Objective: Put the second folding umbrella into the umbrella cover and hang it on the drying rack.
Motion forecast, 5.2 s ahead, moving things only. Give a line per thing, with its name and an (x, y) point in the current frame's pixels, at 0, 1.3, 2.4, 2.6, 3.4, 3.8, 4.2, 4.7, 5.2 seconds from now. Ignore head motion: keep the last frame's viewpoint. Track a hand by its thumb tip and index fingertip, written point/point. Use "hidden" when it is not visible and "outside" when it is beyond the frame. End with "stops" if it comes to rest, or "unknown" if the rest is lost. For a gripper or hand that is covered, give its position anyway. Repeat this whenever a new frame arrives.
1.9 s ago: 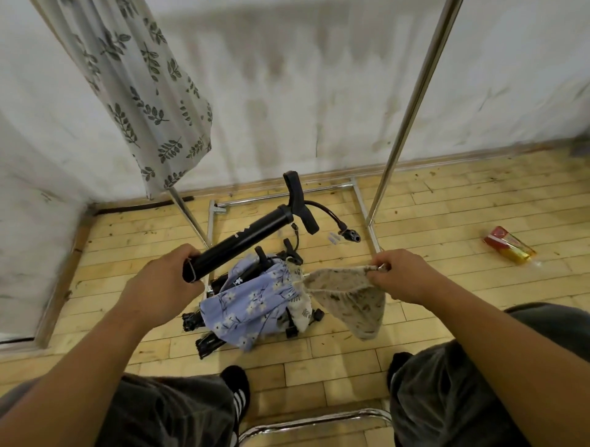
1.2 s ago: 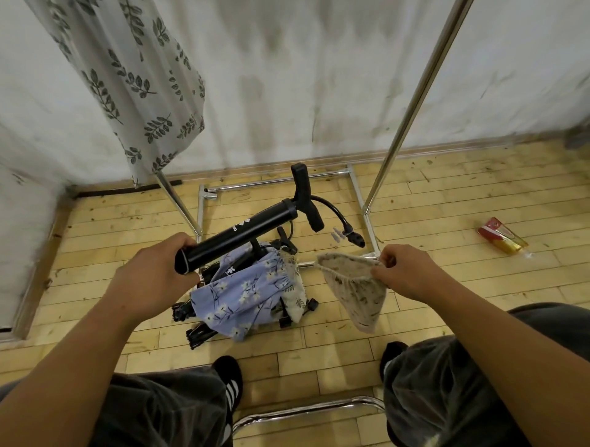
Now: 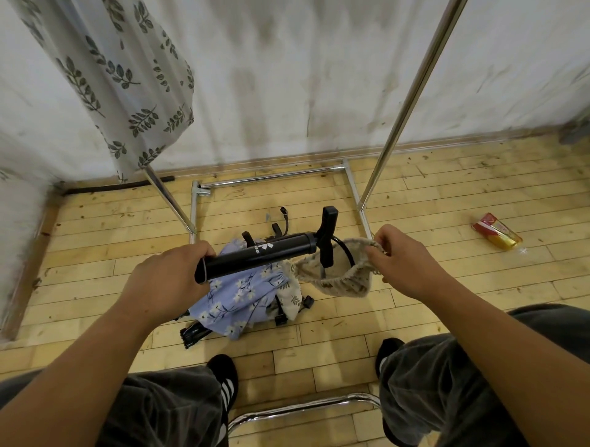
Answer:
black hand air pump: (263, 254) (249, 265) (277, 279) (282, 284) (284, 288) (291, 282) (291, 285) (282, 274) (281, 281)
cream cat-print drawstring bag: (338, 273) (323, 271) (344, 264) (345, 262) (338, 254) (352, 251) (371, 268) (367, 252) (355, 259)
left hand: (206, 274)/(214, 258) (215, 270)/(223, 257) (267, 302)/(268, 281) (272, 305)/(279, 284) (286, 302)/(289, 258) (288, 303)/(300, 258) (279, 308)/(304, 262) (259, 297)/(291, 254) (268, 298)/(294, 258)
right hand: (368, 245)/(377, 254) (351, 250)/(358, 253) (342, 243)/(336, 254) (341, 242)/(330, 247) (335, 258)/(331, 270) (358, 231)/(367, 258) (378, 215)/(368, 230) (394, 207)/(379, 220) (371, 215)/(356, 216)

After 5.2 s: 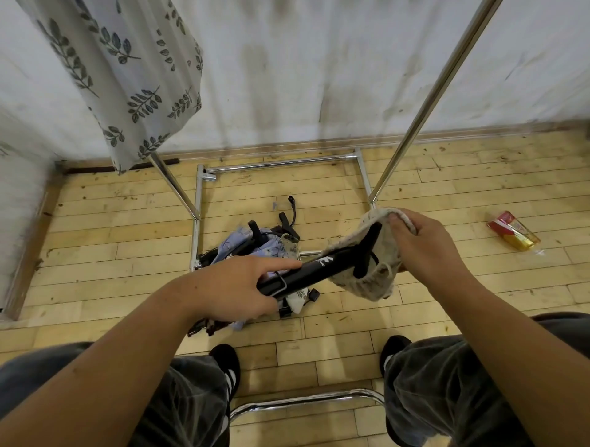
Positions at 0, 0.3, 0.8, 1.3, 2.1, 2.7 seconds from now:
black hand air pump: (292, 280) (298, 285) (302, 275) (309, 267) (355, 241) (364, 227)
cream cat-print drawstring bag: (372, 259) (370, 268) (359, 264) (354, 229) (331, 261) (310, 269)
left hand: (278, 299)/(307, 256) (294, 297)/(315, 257) (296, 292)/(306, 263) (310, 280)/(326, 258) (316, 218)/(331, 232) (270, 260)/(265, 274)
right hand: (393, 213)/(376, 213) (370, 227)/(357, 238) (364, 223)/(340, 225) (346, 251)/(322, 235) (335, 257)/(338, 235) (338, 246)/(338, 216)

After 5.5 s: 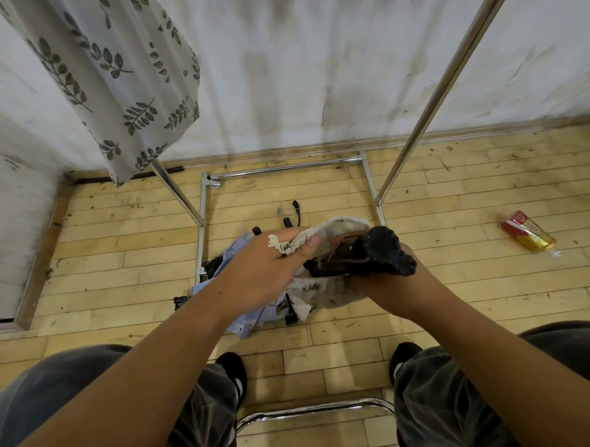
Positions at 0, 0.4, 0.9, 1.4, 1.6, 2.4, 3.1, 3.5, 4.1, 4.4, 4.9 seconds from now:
black hand air pump: (348, 259) (337, 258) (341, 252) (297, 237) (298, 244) (300, 243) (306, 251) (319, 240) (307, 258) (309, 261) (303, 255)
cream cat-print drawstring bag: (323, 275) (317, 285) (322, 276) (322, 259) (326, 257) (324, 265) (324, 270) (338, 257) (335, 294) (338, 290) (331, 291)
left hand: (317, 234)/(327, 254) (319, 235)/(320, 264) (308, 237)/(314, 237) (276, 217)/(280, 219) (272, 226)/(275, 221) (284, 221)/(276, 241) (303, 240)/(291, 234) (329, 260)/(322, 208) (336, 269)/(327, 240) (330, 265)/(333, 251) (323, 247)/(311, 260)
right hand: (346, 273)/(350, 255) (331, 275)/(326, 257) (338, 271)/(347, 269) (350, 258)/(337, 225) (354, 252)/(337, 222) (349, 245)/(336, 222) (346, 247)/(336, 231) (348, 246)/(339, 228) (342, 255)/(330, 238) (342, 259)/(330, 242) (336, 260)/(323, 251)

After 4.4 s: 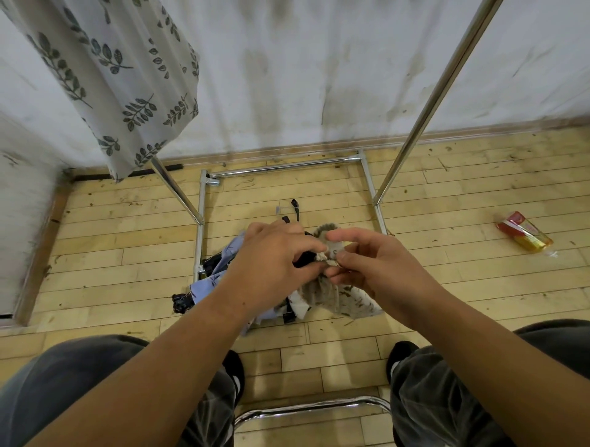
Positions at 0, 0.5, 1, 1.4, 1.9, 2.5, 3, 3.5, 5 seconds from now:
black hand air pump: (306, 259) (300, 253) (311, 260) (315, 259) hidden hidden (317, 270) (318, 255) (313, 253)
cream cat-print drawstring bag: (335, 288) (328, 288) (337, 294) (331, 287) (328, 293) (318, 297) (339, 290) (317, 296) (307, 254)
left hand: (327, 263)/(330, 249) (320, 245)/(308, 257) (322, 231)/(319, 254) (320, 231)/(315, 247) (331, 257)/(318, 267) (328, 265)/(333, 266) (323, 279)/(327, 270) (332, 273)/(328, 236) (328, 264)/(335, 249)
right hand: (339, 257)/(327, 240) (332, 257)/(320, 249) (323, 254)/(324, 259) (327, 252)/(327, 262) (331, 246)/(327, 252) (323, 257)/(311, 240) (324, 256)/(315, 241) (334, 241)/(335, 254) (320, 235)/(318, 260)

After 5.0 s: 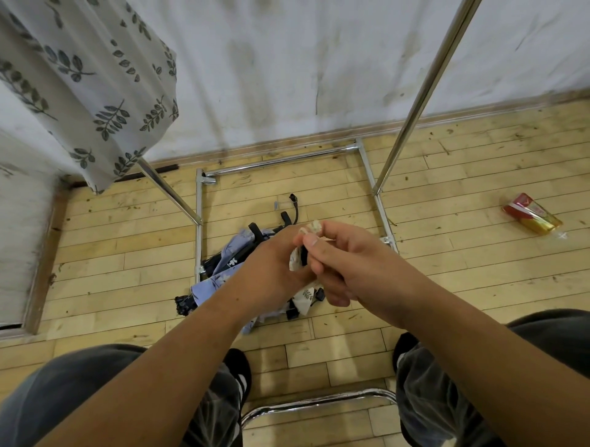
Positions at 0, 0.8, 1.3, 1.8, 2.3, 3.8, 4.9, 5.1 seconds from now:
black hand air pump: (303, 256) (305, 258) (300, 259) hidden hidden (285, 246) outside hidden
cream cat-print drawstring bag: (298, 258) (296, 258) (294, 253) (296, 261) (301, 261) (283, 307) hidden hidden
left hand: (321, 266)/(328, 251) (328, 266)/(337, 233) (321, 259)/(337, 243) (319, 269)/(327, 243) (322, 266)/(324, 214) (267, 205)/(264, 229) unknown
right hand: (309, 238)/(308, 264) (313, 229)/(306, 261) (306, 236)/(303, 264) (301, 240)/(297, 264) (299, 241)/(291, 269) (277, 187)/(264, 201) unknown

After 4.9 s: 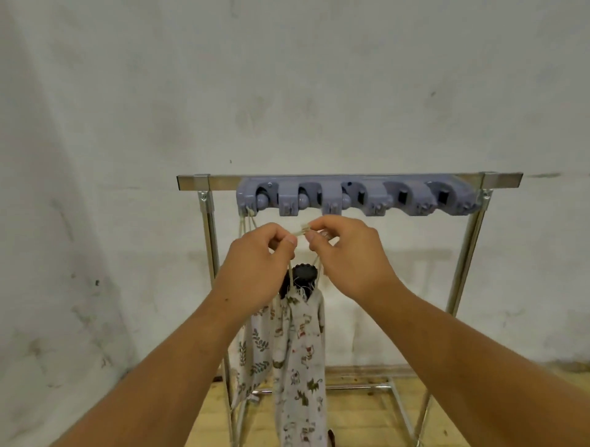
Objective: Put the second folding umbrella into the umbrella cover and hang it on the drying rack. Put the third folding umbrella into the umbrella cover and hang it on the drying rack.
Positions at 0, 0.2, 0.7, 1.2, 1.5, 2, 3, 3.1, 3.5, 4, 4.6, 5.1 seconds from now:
black hand air pump: (302, 284) (293, 262) (293, 248) (289, 256) (289, 256) (289, 256) hidden hidden hidden hidden hidden hidden
cream cat-print drawstring bag: (301, 369) (284, 350) (294, 318) (293, 331) stops
left hand: (292, 233)/(297, 246) (281, 216)/(286, 228) (278, 203)/(281, 216) (266, 231)/(273, 233) (274, 316)/(281, 324) (293, 417)/(299, 425) outside outside outside outside outside outside
right hand: (310, 229)/(303, 229) (303, 214)/(296, 213) (298, 204)/(296, 206) (301, 226)/(299, 222) (312, 315)/(311, 320) (341, 437)/(340, 446) outside outside outside outside outside outside

